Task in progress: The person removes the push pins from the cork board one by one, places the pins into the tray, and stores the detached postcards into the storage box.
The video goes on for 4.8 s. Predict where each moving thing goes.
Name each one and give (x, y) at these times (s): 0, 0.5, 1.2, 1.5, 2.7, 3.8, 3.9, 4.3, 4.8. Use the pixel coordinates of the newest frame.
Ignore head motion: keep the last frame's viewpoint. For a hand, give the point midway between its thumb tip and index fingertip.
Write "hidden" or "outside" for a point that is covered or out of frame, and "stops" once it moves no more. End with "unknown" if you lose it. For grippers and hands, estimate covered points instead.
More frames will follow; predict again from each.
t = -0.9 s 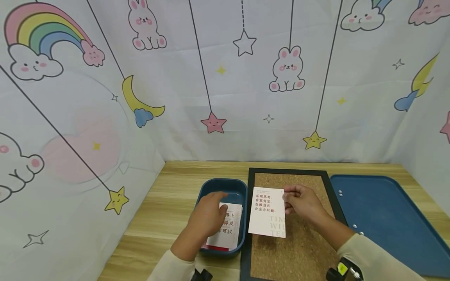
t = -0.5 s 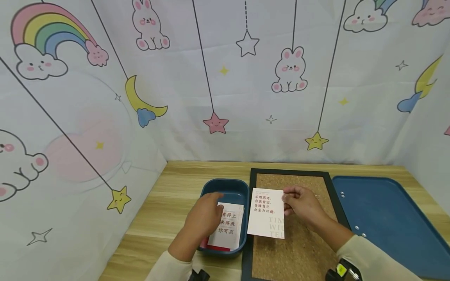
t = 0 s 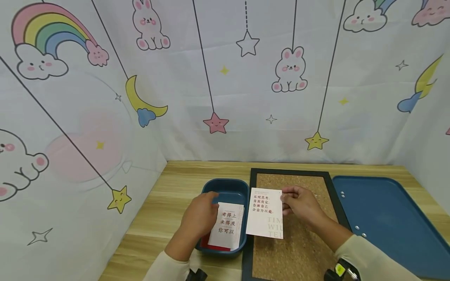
white postcard with four lines of red text: (265, 212) (262, 214) (259, 215) (258, 215) (248, 217) (239, 222) (239, 222) (217, 223) (217, 223)
left hand: (214, 198) (208, 198) (199, 199) (196, 199) (194, 205) stops
right hand: (277, 192) (274, 193) (271, 194) (270, 194) (260, 197) (251, 199) (250, 199) (249, 202) (252, 203)

